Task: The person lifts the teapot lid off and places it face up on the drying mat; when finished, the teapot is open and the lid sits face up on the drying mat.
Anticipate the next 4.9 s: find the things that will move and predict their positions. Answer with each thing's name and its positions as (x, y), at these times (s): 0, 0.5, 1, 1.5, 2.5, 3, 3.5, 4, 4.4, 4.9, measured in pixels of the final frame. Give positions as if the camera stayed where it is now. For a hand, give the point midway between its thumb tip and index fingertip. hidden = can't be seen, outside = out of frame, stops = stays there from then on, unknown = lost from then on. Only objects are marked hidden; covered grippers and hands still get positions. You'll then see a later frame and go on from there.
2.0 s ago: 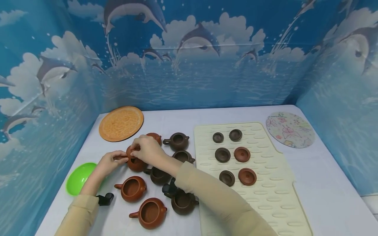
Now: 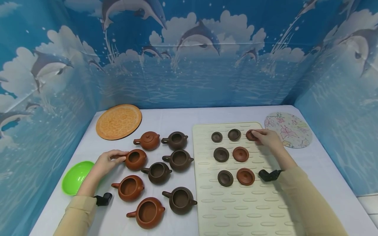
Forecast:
small reddish-brown clay teapot lid: (149, 138) (149, 138) (149, 138) (149, 138) (148, 137) (148, 137) (147, 136) (150, 129) (184, 130) (250, 139)
left hand: (133, 156) (134, 155) (134, 155) (134, 145) (147, 138) stops
right hand: (260, 131) (260, 132) (263, 129) (236, 118) (152, 135) (153, 138) (154, 136) (159, 127) (193, 124) (258, 135)

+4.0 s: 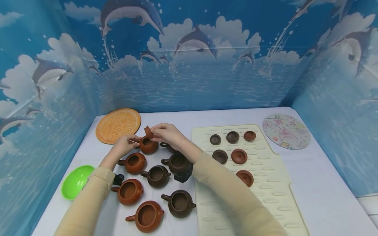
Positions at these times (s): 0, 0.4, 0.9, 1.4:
small reddish-brown clay teapot lid: (148, 132) (182, 133) (247, 141) (258, 154)
right hand: (157, 130) (190, 127) (255, 137) (265, 149)

